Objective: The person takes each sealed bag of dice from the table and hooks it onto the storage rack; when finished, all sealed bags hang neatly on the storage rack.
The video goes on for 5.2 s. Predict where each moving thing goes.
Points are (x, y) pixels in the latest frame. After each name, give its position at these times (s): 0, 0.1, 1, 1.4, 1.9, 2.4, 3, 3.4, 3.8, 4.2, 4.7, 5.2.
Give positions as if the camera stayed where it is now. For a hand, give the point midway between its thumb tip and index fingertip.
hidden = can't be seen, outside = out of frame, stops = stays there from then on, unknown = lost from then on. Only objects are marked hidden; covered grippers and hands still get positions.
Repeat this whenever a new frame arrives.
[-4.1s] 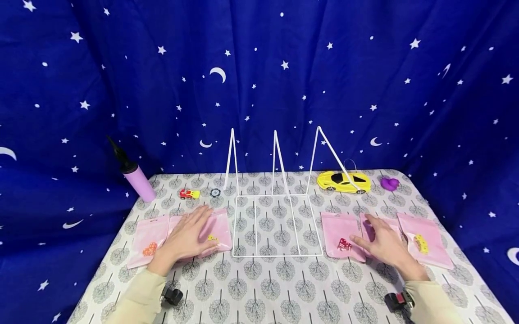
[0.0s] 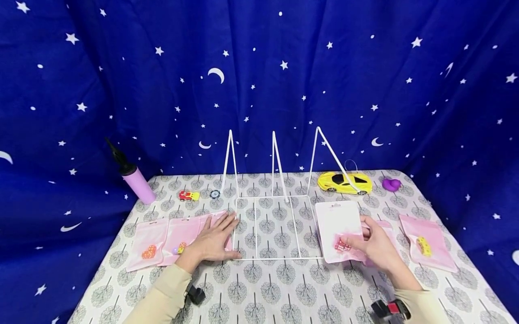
pink sealed bag with red dice: (340, 232) (340, 232) (342, 238) (344, 242) (349, 239) (357, 229) (357, 223) (353, 217) (347, 209) (343, 199) (337, 186) (332, 176)
right hand: (355, 230) (355, 230) (360, 237) (364, 240) (370, 241) (377, 230) (376, 225) (371, 219) (361, 209) (354, 202) (348, 190) (343, 178)

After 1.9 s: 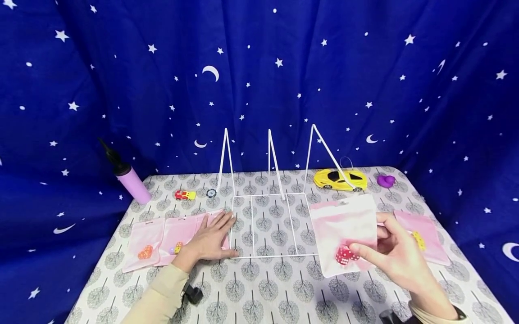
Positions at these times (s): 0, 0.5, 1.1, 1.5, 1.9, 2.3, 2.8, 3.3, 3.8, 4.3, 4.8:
pink sealed bag with red dice: (345, 236) (353, 225) (353, 219) (349, 214) (343, 205) (339, 196) (333, 183) (327, 173) (323, 165) (319, 160) (317, 156)
right hand: (366, 237) (373, 226) (372, 221) (366, 215) (356, 206) (349, 199) (344, 187) (338, 176) (334, 169) (331, 164) (329, 159)

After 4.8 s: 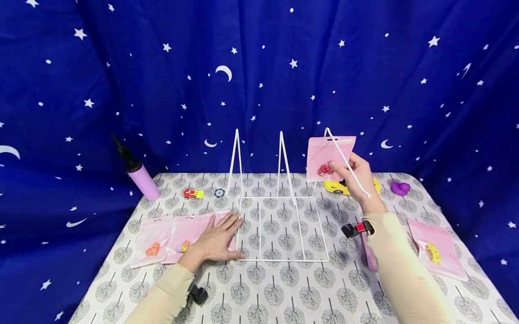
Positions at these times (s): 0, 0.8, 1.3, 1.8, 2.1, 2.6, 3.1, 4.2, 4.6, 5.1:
right hand: (342, 163) (346, 177) (355, 191) (374, 205) (383, 212) (399, 226) (403, 235) (402, 242) stops

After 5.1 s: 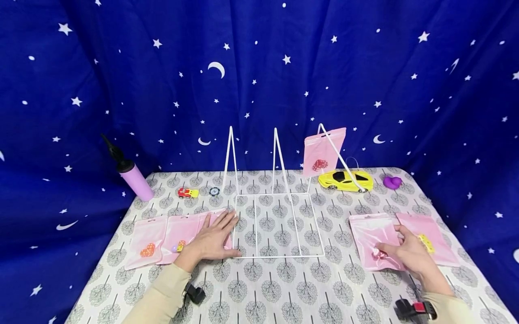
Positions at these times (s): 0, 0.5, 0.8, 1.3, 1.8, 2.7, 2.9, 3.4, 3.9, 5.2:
pink sealed bag with red dice: (376, 241) (371, 239) (367, 238) (363, 241) (359, 245) (363, 222) (362, 221) (356, 215) (349, 203) (329, 169)
right hand: (392, 236) (384, 237) (379, 237) (375, 245) (374, 248) (377, 222) (378, 223) (370, 215) (359, 203) (339, 170)

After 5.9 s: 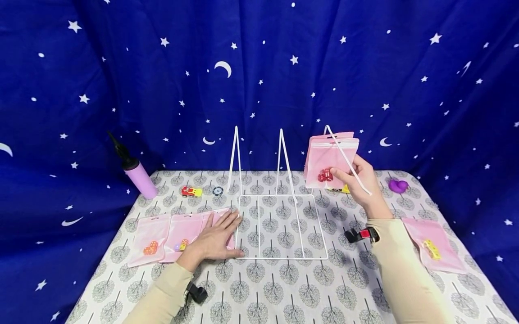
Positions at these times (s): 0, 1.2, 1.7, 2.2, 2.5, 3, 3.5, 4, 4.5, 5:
right hand: (342, 167) (349, 186) (371, 198) (400, 208) (416, 214) (427, 223) (436, 228) (440, 232) (444, 237) (449, 237)

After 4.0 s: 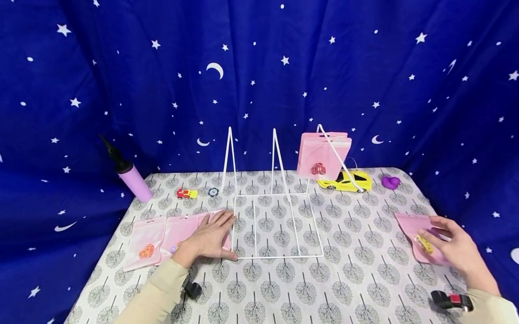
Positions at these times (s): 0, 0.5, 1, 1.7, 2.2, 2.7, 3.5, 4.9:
pink sealed bag with yellow dice: (424, 238) (424, 238) (424, 239) (421, 240) (425, 239) (426, 237) (424, 227) (383, 223)
right hand: (431, 226) (436, 231) (440, 231) (437, 237) (443, 234) (439, 235) (439, 230) (400, 228)

